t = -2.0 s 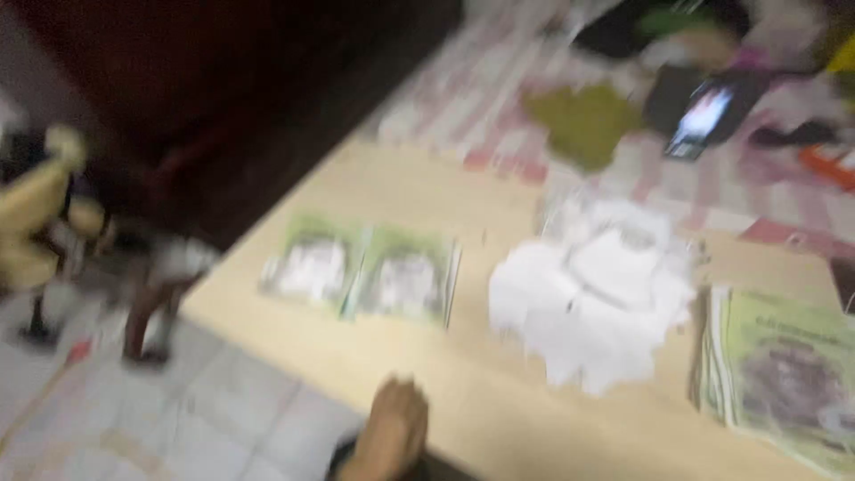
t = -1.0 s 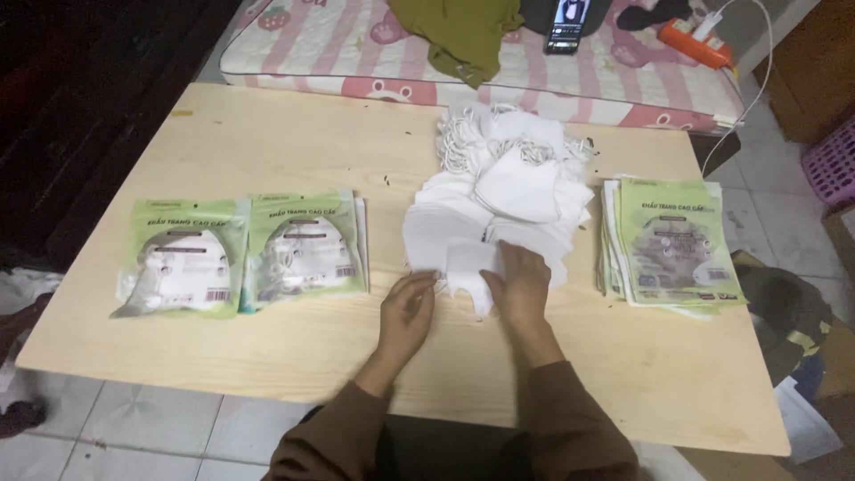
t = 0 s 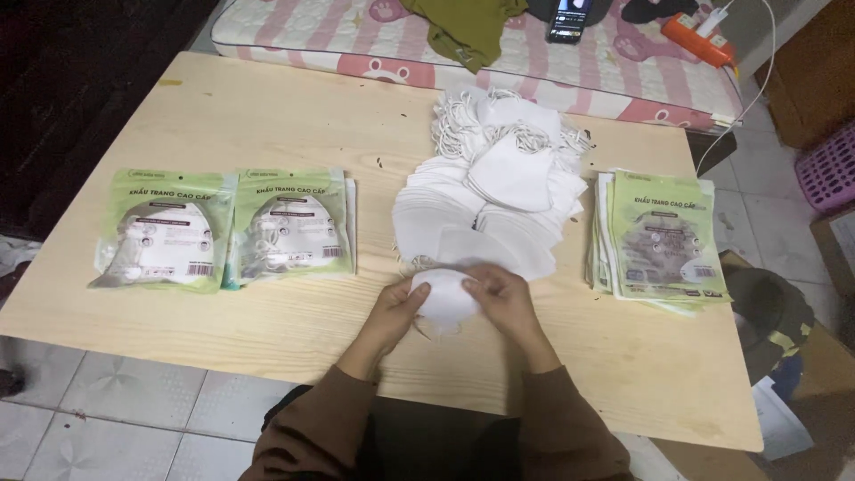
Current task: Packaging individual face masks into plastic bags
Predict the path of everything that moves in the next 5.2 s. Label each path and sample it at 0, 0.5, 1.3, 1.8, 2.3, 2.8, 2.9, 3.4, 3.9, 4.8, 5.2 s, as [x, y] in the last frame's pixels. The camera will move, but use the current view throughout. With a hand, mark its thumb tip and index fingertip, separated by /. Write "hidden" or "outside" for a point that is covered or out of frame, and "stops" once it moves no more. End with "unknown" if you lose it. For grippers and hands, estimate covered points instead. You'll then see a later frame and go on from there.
white face mask: [478, 251] [472, 258] [446, 294] hidden hidden hidden hidden hidden hidden hidden hidden
white face mask: hidden hidden [509, 250] [509, 258] [508, 254] [448, 297] [447, 299] hidden hidden hidden hidden
white face mask: hidden hidden hidden hidden hidden [510, 250] [510, 250] [504, 257] [505, 261] [446, 299] hidden
left hand: [426, 285]/[439, 281] [404, 273]/[412, 261] [411, 271]/[427, 266] [408, 271]/[421, 265] [402, 268]/[413, 262] [409, 271]/[424, 266] [416, 274]/[429, 268] [411, 272]/[423, 266] [400, 268]/[413, 262] [413, 276]/[425, 267] [410, 272]/[422, 265]
right hand: [465, 282]/[467, 269] [499, 255]/[500, 251] [465, 280]/[466, 277] [524, 264]/[541, 250] [542, 259]/[546, 254] [463, 293]/[469, 272] [458, 296]/[465, 275] [517, 270]/[537, 251] [517, 263]/[528, 259] [486, 267]/[495, 255] [511, 271]/[527, 256]

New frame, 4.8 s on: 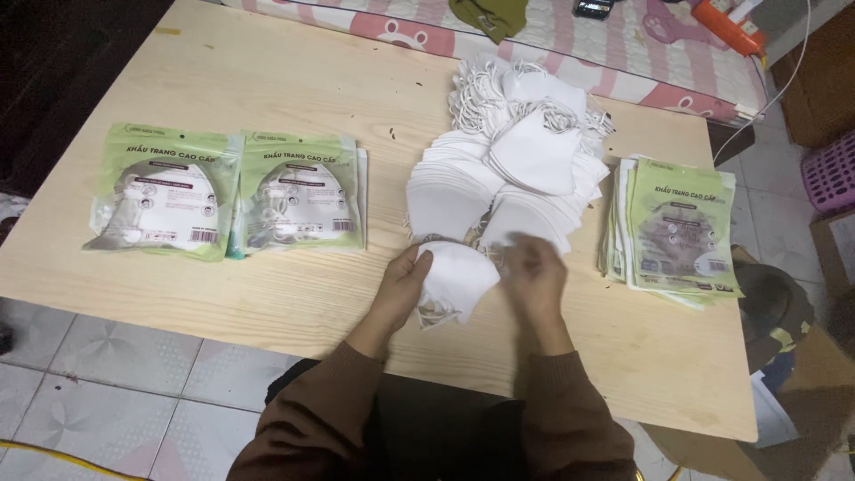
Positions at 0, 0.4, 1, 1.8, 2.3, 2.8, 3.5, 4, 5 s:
white face mask: [524, 224] [514, 236] [481, 270] hidden hidden hidden hidden hidden hidden
white face mask: hidden hidden [522, 228] [522, 228] [517, 236] [520, 235] [528, 232] [473, 272] [454, 274]
left hand: [426, 253]/[438, 245] [423, 249]/[435, 242] [418, 245]/[431, 237] [424, 247]/[433, 238] [422, 247]/[432, 239] [419, 247]/[429, 239] [421, 257]/[436, 251] [415, 235]/[435, 240] [422, 245]/[437, 251]
right hand: [503, 248]/[513, 236] [525, 253]/[542, 239] [491, 260]/[500, 250] [531, 243]/[554, 226] [540, 243]/[550, 240] [550, 243]/[554, 243] [567, 239]/[573, 241] [508, 251]/[517, 244] [472, 262]/[478, 247]

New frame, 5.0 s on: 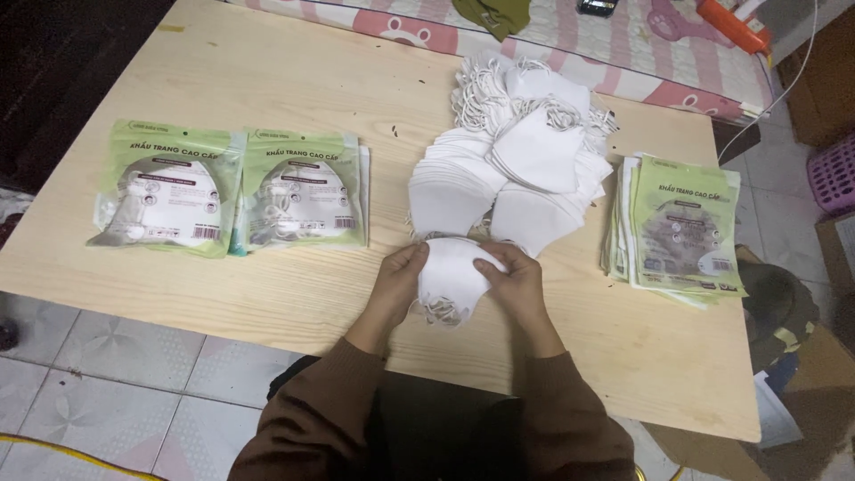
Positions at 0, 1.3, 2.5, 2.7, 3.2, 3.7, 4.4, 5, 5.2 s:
white face mask: hidden [509, 233] [509, 233] [509, 233] [512, 246] [507, 277] [462, 273] hidden hidden
right hand: [475, 261]/[481, 246] [477, 234]/[481, 229] [522, 245]/[538, 216] [523, 243]/[536, 217] [526, 245]/[541, 233] [521, 253]/[536, 241] [519, 238]/[528, 228] [529, 251]/[547, 236] [546, 242]/[554, 236]

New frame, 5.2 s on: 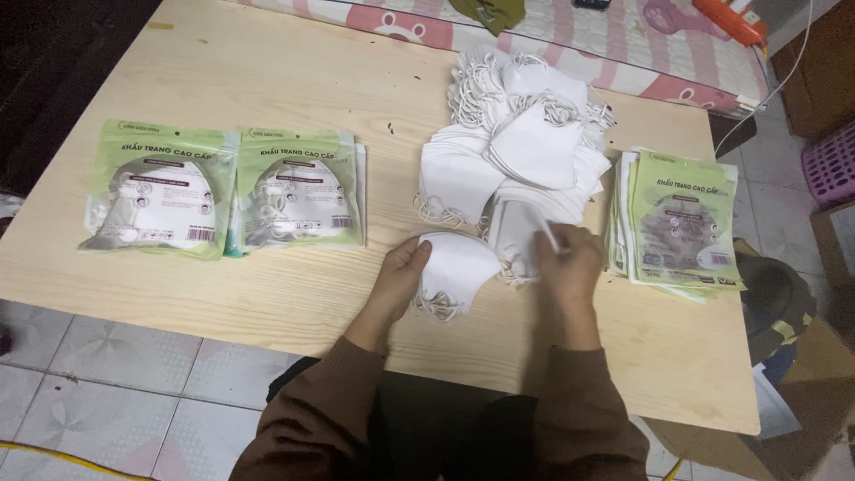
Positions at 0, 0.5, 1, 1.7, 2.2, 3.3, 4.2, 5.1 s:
white face mask: [522, 235] [470, 265] [456, 268] hidden hidden hidden hidden hidden
white face mask: hidden [534, 222] [534, 222] [515, 233] [517, 236] [461, 269] hidden hidden
white face mask: hidden hidden hidden hidden hidden [532, 224] [517, 235] [467, 268]
right hand: [544, 235]/[552, 229] [477, 255]/[487, 232] [472, 246]/[488, 225] [531, 242]/[543, 231] [535, 243]/[551, 230] [482, 249]/[482, 244] [543, 235]/[552, 227] [480, 253]/[483, 249]

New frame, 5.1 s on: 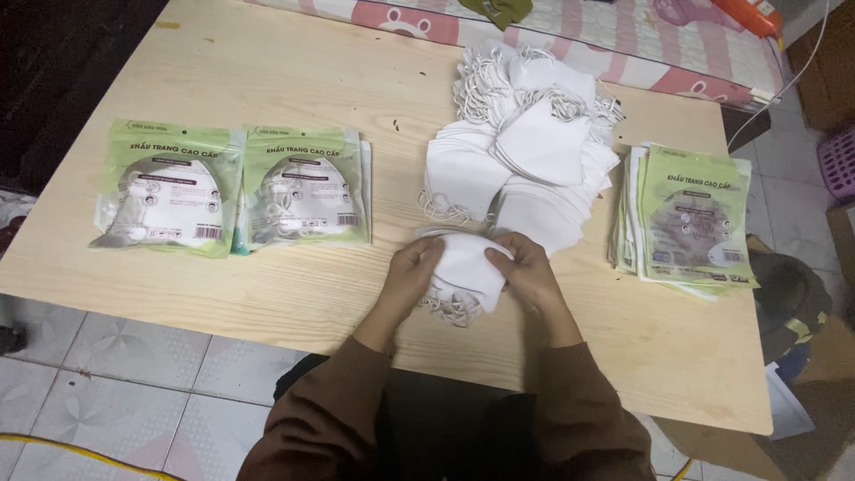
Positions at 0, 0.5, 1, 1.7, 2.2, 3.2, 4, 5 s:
white face mask: [538, 220] [523, 228] [523, 232] [484, 265] [469, 271] [471, 273] hidden hidden
white face mask: hidden hidden hidden [538, 217] [538, 217] [538, 217] [528, 230] [477, 271]
right hand: [485, 251]/[488, 247] [546, 240]/[562, 220] [550, 232]/[553, 227] [508, 245]/[517, 235] [494, 252]/[499, 244] [504, 242]/[509, 237] [565, 229]/[562, 224] [541, 233]/[555, 218]

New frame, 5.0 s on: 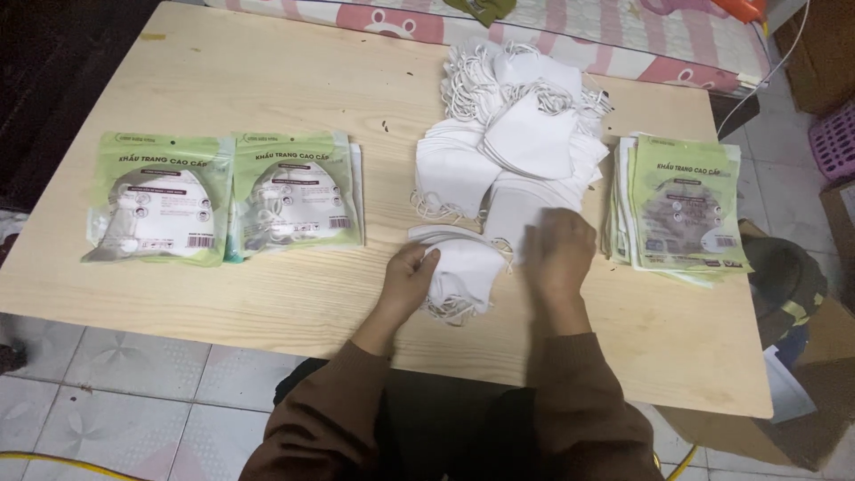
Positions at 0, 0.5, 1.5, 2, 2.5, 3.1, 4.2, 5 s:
white face mask: [516, 218] [520, 220] [476, 263] [500, 246] [470, 272] [471, 274] hidden hidden
white face mask: hidden hidden [526, 208] [526, 208] [526, 208] [526, 208] [508, 241] [458, 270]
right hand: [531, 227]/[545, 212] [546, 223]/[554, 217] [499, 249]/[504, 240] [530, 230]/[535, 224] [490, 251]/[494, 245] [535, 228]/[552, 213] [528, 240]/[540, 225] [520, 178]/[522, 132]

